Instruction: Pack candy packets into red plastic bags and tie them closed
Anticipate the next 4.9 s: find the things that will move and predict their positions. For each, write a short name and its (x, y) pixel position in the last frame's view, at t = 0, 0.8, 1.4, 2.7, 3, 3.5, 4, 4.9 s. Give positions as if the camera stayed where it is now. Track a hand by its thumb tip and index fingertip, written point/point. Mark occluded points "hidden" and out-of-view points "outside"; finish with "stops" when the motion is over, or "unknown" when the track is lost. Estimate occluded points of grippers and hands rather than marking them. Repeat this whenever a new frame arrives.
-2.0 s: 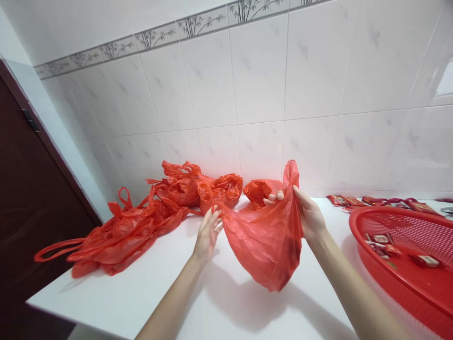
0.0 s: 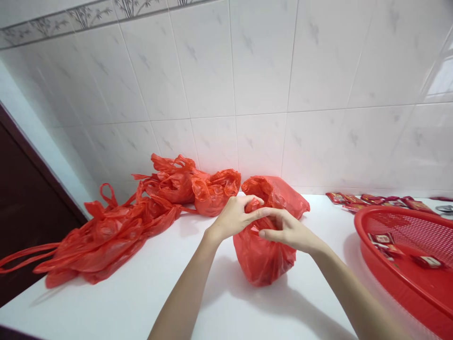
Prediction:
red plastic bag filled with candy: (263, 250) (260, 246) (261, 246) (253, 237) (250, 242) (258, 242) (268, 252) (253, 261)
left hand: (270, 209)/(263, 212) (258, 225)/(262, 202) (253, 215)/(259, 218) (255, 198)/(250, 197) (255, 202)/(249, 201) (253, 194)/(250, 196) (276, 207)/(269, 219) (256, 186)/(247, 200)
right hand: (258, 230)/(254, 225) (260, 219)/(254, 223) (263, 227)/(259, 225) (275, 228)/(273, 230) (281, 232)/(286, 237) (289, 213)/(291, 215) (273, 201)/(275, 203) (243, 255)/(241, 242)

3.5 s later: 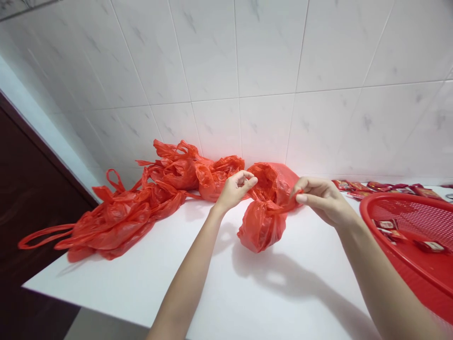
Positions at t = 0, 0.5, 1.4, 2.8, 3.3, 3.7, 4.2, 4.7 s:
red plastic bag filled with candy: (262, 225) (272, 234) (258, 242) (276, 225) (274, 230) (272, 234) (266, 223) (264, 240)
left hand: (257, 179)/(254, 182) (281, 192)/(273, 203) (261, 171)/(252, 185) (275, 192)/(276, 183) (272, 182)/(267, 193) (269, 180)/(262, 186) (279, 196)/(272, 188) (271, 185)/(270, 190)
right hand: (295, 198)/(297, 200) (278, 186)/(280, 188) (248, 237)/(245, 225) (266, 204)/(272, 201) (261, 218)/(278, 215) (261, 227)/(279, 223) (265, 204)/(263, 209) (270, 213)/(263, 217)

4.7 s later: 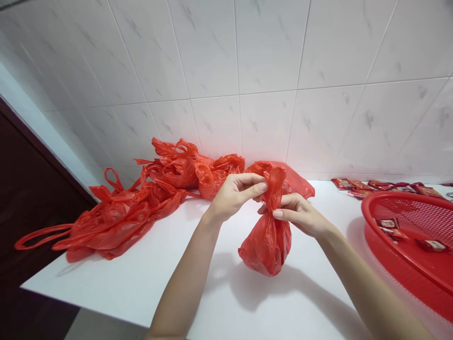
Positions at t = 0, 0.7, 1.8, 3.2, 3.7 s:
red plastic bag filled with candy: (266, 241) (268, 241) (265, 229) (266, 239) (270, 243)
left hand: (273, 185)/(272, 190) (278, 188)/(277, 193) (273, 179)/(273, 186) (263, 178)/(256, 178) (264, 179)/(256, 182)
right hand: (272, 213)/(265, 217) (278, 215)/(270, 217) (268, 201)/(256, 198) (259, 205)/(261, 218) (257, 209)/(264, 225)

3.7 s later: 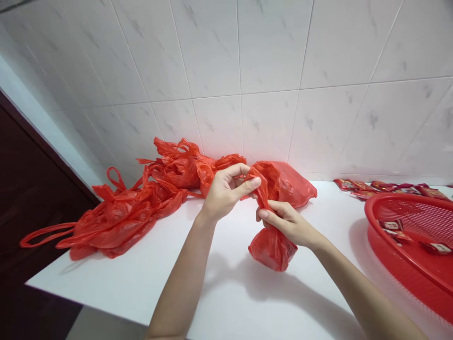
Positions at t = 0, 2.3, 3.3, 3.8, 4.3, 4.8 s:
left hand: (267, 180)/(258, 182) (162, 170)/(144, 156) (269, 181)/(266, 170) (267, 181)/(267, 177) unknown
right hand: (259, 210)/(265, 226) (275, 329)/(240, 266) unknown

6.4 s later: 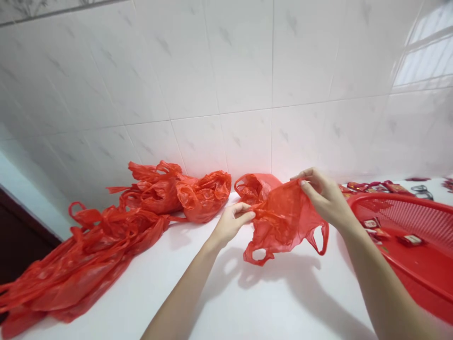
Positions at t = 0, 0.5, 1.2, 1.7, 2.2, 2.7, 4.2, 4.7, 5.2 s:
empty red plastic bag: (285, 219) (277, 215) (284, 218) (273, 245) (286, 257) (287, 246) (261, 260) (266, 261) (277, 266)
left hand: (259, 213)/(255, 214) (232, 190)/(231, 197) (250, 209)/(249, 198) (244, 209)/(246, 206) (259, 217)/(260, 225) (279, 245)/(288, 253) unknown
right hand: (300, 180)/(297, 182) (303, 181)/(304, 185) (300, 203)/(302, 205) (269, 228)/(274, 222) (283, 205)/(282, 211) (275, 214)/(277, 220) (293, 293)/(287, 302) (324, 286)/(315, 286) (290, 264)/(290, 274)

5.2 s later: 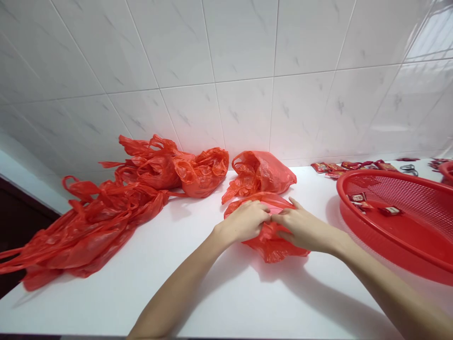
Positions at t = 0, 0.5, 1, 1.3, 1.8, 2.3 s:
left hand: (256, 221)/(266, 231) (250, 217)/(252, 218) (251, 233)/(252, 220) (251, 240)/(247, 226) (255, 237)/(252, 234) (243, 246)/(248, 232)
right hand: (281, 230)/(280, 238) (305, 250)/(312, 258) (284, 220)/(290, 221) (288, 233)/(286, 223) (288, 234)/(282, 233) (295, 238)/(283, 222)

